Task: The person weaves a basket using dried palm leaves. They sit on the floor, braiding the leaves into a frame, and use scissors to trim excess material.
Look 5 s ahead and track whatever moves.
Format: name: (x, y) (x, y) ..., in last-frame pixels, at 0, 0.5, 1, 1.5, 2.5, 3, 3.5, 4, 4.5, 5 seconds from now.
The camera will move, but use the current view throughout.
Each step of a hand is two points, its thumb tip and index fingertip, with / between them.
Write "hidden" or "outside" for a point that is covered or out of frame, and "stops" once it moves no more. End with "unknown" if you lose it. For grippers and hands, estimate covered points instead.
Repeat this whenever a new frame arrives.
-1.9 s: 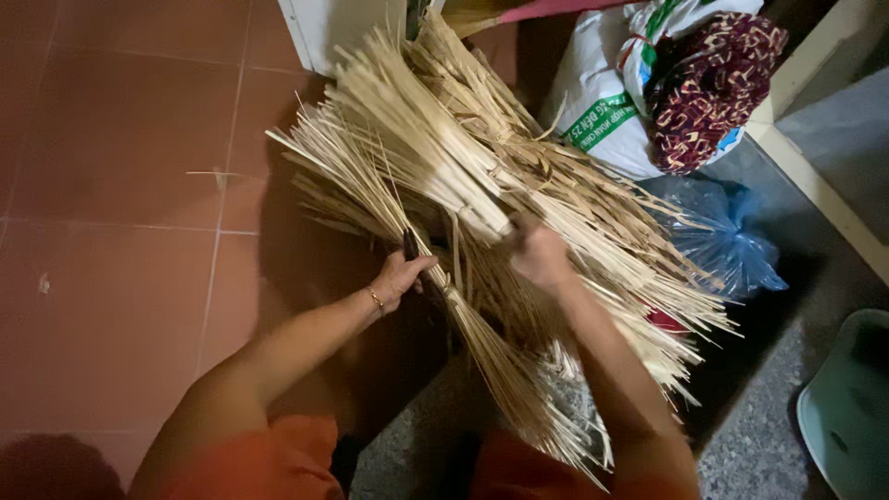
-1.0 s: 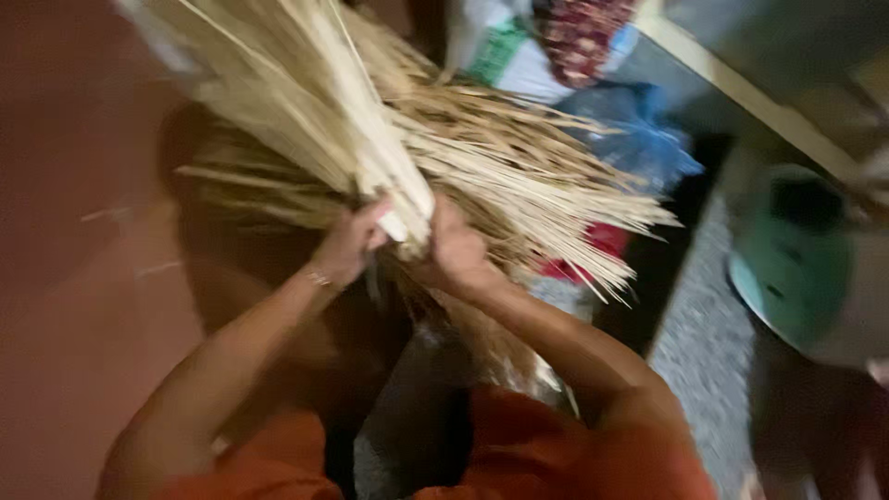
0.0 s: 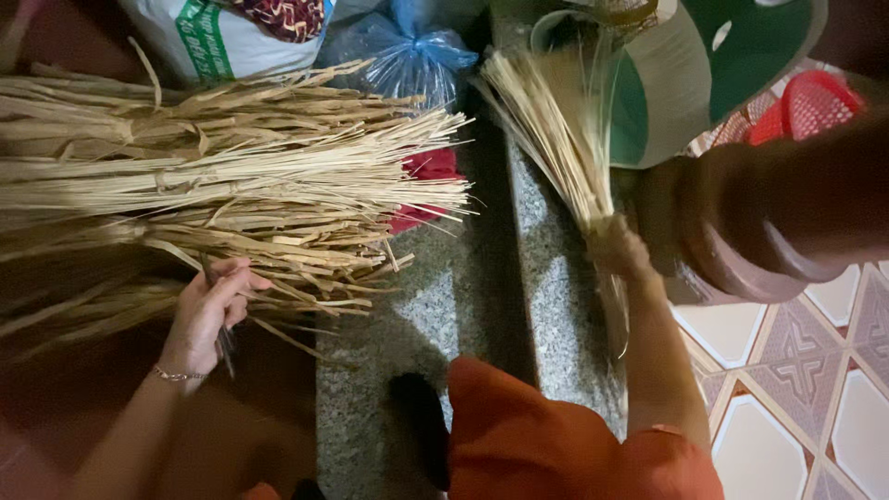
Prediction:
black scissors: (219, 317) (238, 309) (200, 302) (216, 299) (161, 268) (93, 307) (195, 314) (193, 321) (218, 317) (203, 288)
slim tied bundle of pale strips: (600, 243) (563, 237) stops
thick tied bundle of pale strips: (611, 236) (584, 201) (588, 225) (588, 225) (588, 225) (588, 225) (588, 225) (588, 225) hidden hidden
tied bundle of pale strips: hidden hidden (236, 165) (249, 144) (209, 107) (140, 248) (432, 102) (643, 196) (590, 218) (537, 145)
tied bundle of wide cream strips: hidden hidden (307, 170) (307, 170) (184, 224) (147, 263) (438, 120) (651, 215) (607, 215) (610, 191)
left hand: (240, 271)/(251, 264) (243, 258)/(254, 267) (205, 263)/(220, 265) (220, 264)/(229, 267) (151, 214)/(178, 218) (80, 256)/(115, 259) (189, 232)/(216, 234) (207, 244)/(227, 250) (223, 250)/(237, 257) (210, 244)/(216, 244)
right hand: (588, 239)/(615, 219) (532, 189)/(546, 135) (290, 179)/(260, 160) (253, 155)/(248, 135) (218, 115)/(203, 99) (193, 261)/(108, 221) (425, 127)/(404, 86) (624, 205)/(653, 170) (584, 223)/(616, 203) (411, 166)/(406, 161)

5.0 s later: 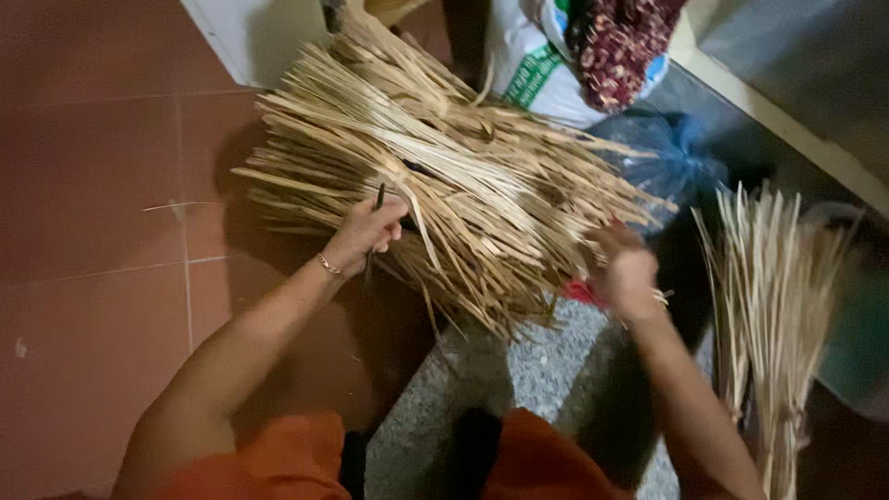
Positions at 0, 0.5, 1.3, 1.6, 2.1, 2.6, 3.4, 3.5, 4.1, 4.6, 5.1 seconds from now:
black scissors: (374, 233) (344, 258) (372, 230) (337, 236) (280, 240) (262, 252) (278, 257) (277, 257) (277, 259) (286, 237) (264, 201)
small thin bundle of pale strips: hidden (387, 233) (385, 201) (350, 201) (288, 192) (266, 203) (284, 205) (283, 205) (283, 210) (292, 200) (279, 211)
long full bundle of pale strips: (465, 174) (465, 174) (465, 174) (465, 174) (468, 168) (477, 169) (456, 186) (457, 188) (445, 178) (517, 139) (385, 156)
left hand: (403, 207)/(404, 210) (368, 219)/(371, 223) (395, 189)/(399, 195) (354, 189)/(359, 200) (295, 186)/(308, 195) (277, 186)/(281, 204) (302, 197)/(300, 211) (302, 199)/(298, 212) (302, 202)/(301, 214) (316, 196)/(305, 207) (307, 185)/(306, 176)
right hand: (588, 251)/(587, 245) (466, 191)/(467, 166) (507, 205)/(498, 208) (486, 195)/(483, 185) (477, 202)/(487, 175) (480, 189)/(498, 169) (450, 203)/(465, 172) (441, 208)/(466, 180) (432, 187)/(446, 171) (515, 147)/(526, 129) (493, 138)/(491, 136)

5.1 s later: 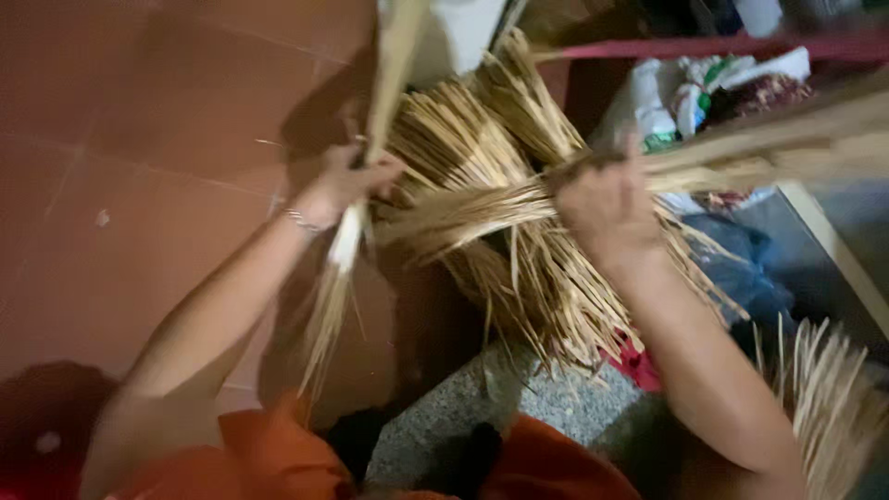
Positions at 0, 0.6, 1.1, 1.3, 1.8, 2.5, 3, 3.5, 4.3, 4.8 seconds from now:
black scissors: (356, 174) (377, 184) (376, 221) (366, 234) (342, 219) (365, 217) (356, 266) (347, 276) (344, 229) (238, 219)
small thin bundle of pale strips: (364, 187) (382, 199) (383, 219) (382, 226) (347, 211) (374, 216) (373, 239) (368, 244) (351, 222) (257, 182)
long full bundle of pale strips: (597, 183) (419, 112) (416, 168) (428, 197) (407, 228) (420, 211) (440, 208) (440, 223) (446, 226) (389, 187)
left hand: (400, 174)/(397, 166) (424, 191)/(416, 161) (420, 198)/(415, 178) (400, 224)/(399, 186) (376, 205)/(374, 215) (401, 223)/(399, 198) (397, 247)/(386, 236) (388, 248)/(383, 242) (373, 235)/(381, 221) (286, 196)/(284, 196)
right hand: (584, 196)/(581, 194) (405, 153)/(381, 132) (398, 197)/(423, 129) (404, 202)/(405, 189) (379, 233)/(376, 211) (387, 221)/(391, 206) (418, 205)/(425, 204) (419, 229)/(424, 215) (416, 225)/(417, 221) (373, 183)/(397, 151)

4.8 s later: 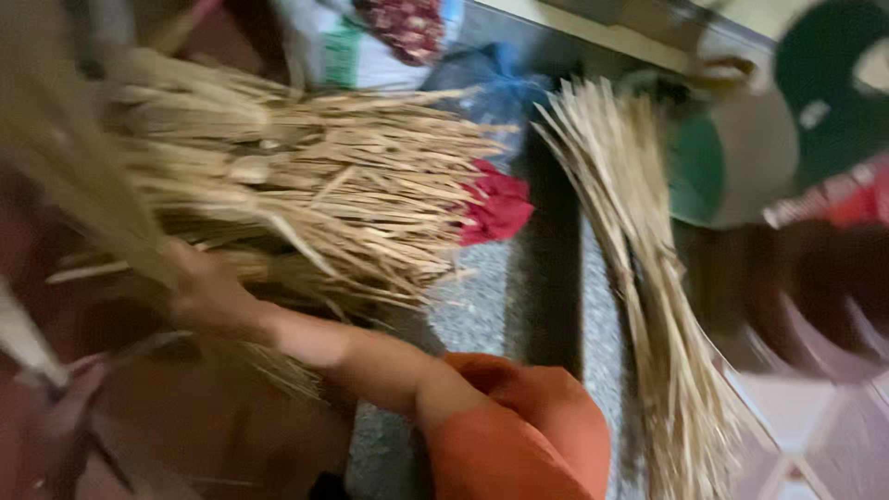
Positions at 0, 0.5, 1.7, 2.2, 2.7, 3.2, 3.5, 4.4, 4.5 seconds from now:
black scissors: (81, 424) hidden (154, 359) hidden hidden hidden hidden hidden hidden
slim tied bundle of pale strips: (628, 289) (628, 289) (628, 289) (628, 289) (628, 289) (623, 296) (617, 295) (576, 312) (575, 308)
small thin bundle of pale strips: (58, 378) (123, 327) (149, 335) hidden hidden hidden hidden (139, 339) (138, 332)
long full bundle of pale strips: (174, 271) hidden (692, 264) (693, 302) (693, 314) stops
left hand: (103, 360)/(105, 360) (165, 303)/(157, 304) (170, 315)/(172, 316) (219, 342)/(202, 343) (384, 372)/(349, 366) (431, 399)/(390, 389) (459, 415)/(416, 402) (500, 437)/(471, 433) (498, 439)/(470, 438)
right hand: (158, 279)/(144, 233) (686, 71)/(715, 40) (682, 274)/(710, 275) (671, 321)/(675, 324) (639, 335)/(642, 327) (616, 315)/(622, 322) (616, 316)/(622, 326) (575, 334)/(596, 338) (578, 333)/(592, 334)

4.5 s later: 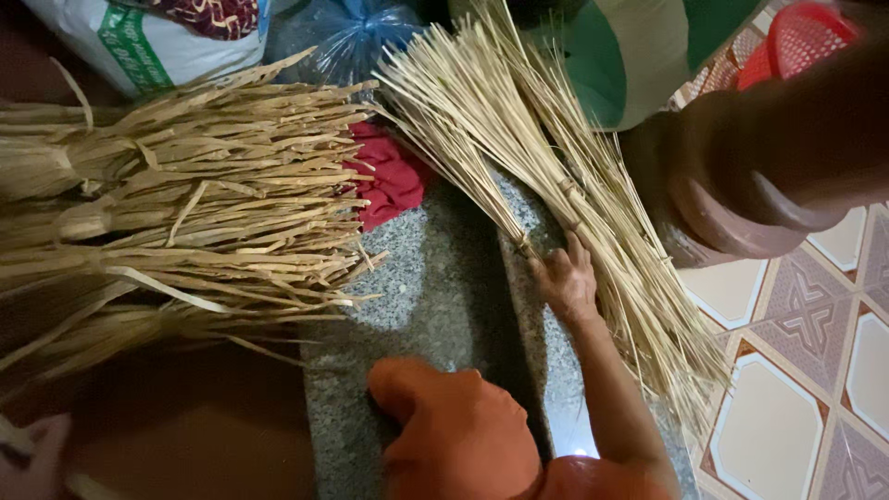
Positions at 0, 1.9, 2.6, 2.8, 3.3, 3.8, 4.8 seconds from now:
black scissors: hidden hidden hidden hidden outside (42, 408) outside
tied bundle of wide cream strips: hidden (614, 158) (332, 50) (204, 85) outside (19, 311) (171, 312)
small thin bundle of pale strips: (28, 444) (62, 388) (102, 319) (102, 288) outside outside outside
left hand: (469, 401)/(443, 408) (157, 352)/(143, 361) (130, 300)/(140, 302) (129, 271)/(121, 248) outside outside outside/(95, 497)
right hand: (532, 263)/(546, 260) (601, 176)/(622, 157) (359, 76)/(338, 71) (234, 114)/(217, 100) (57, 225)/outside (122, 301)/(133, 299) (226, 321)/(201, 306)

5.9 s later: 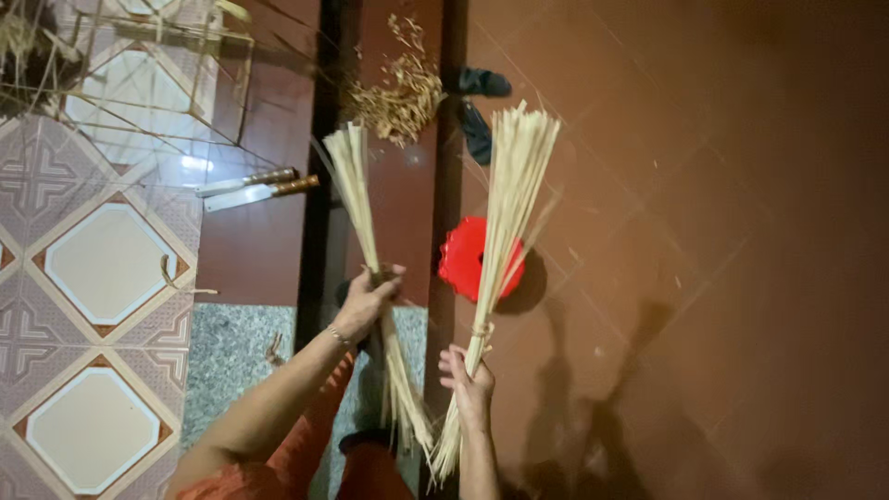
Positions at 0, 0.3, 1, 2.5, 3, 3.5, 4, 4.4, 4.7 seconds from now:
black scissors: (375, 289) (279, 243) (262, 307) (269, 157) (258, 23) (271, 15) (292, 44) (290, 72) (287, 97)
tied bundle of wide cream strips: (481, 333) (504, 282) (300, 279) (301, 136) outside (282, 4) (295, 35) (276, 56) (278, 83)
small thin bundle of pale strips: (375, 278) (281, 235) (275, 300) (288, 153) (271, 16) (283, 17) (303, 40) (286, 62) (284, 86)
wooden-handled knife: (264, 192) (264, 192) (264, 192) (460, 101) outside outside outside outside outside
left hand: (396, 279)/(400, 273) (303, 225)/(305, 215) (266, 269)/(271, 277) (273, 128)/(286, 133) outside/(262, 1) outside/(273, 4) (278, 9)/(296, 38) (262, 40)/(274, 59) (258, 66)/(266, 88)
right hand: (454, 354)/(453, 348) (479, 305)/(480, 301) (330, 246)/(320, 248) (482, 121)/(482, 139) (446, 9)/(453, 13) outside outside outside outside

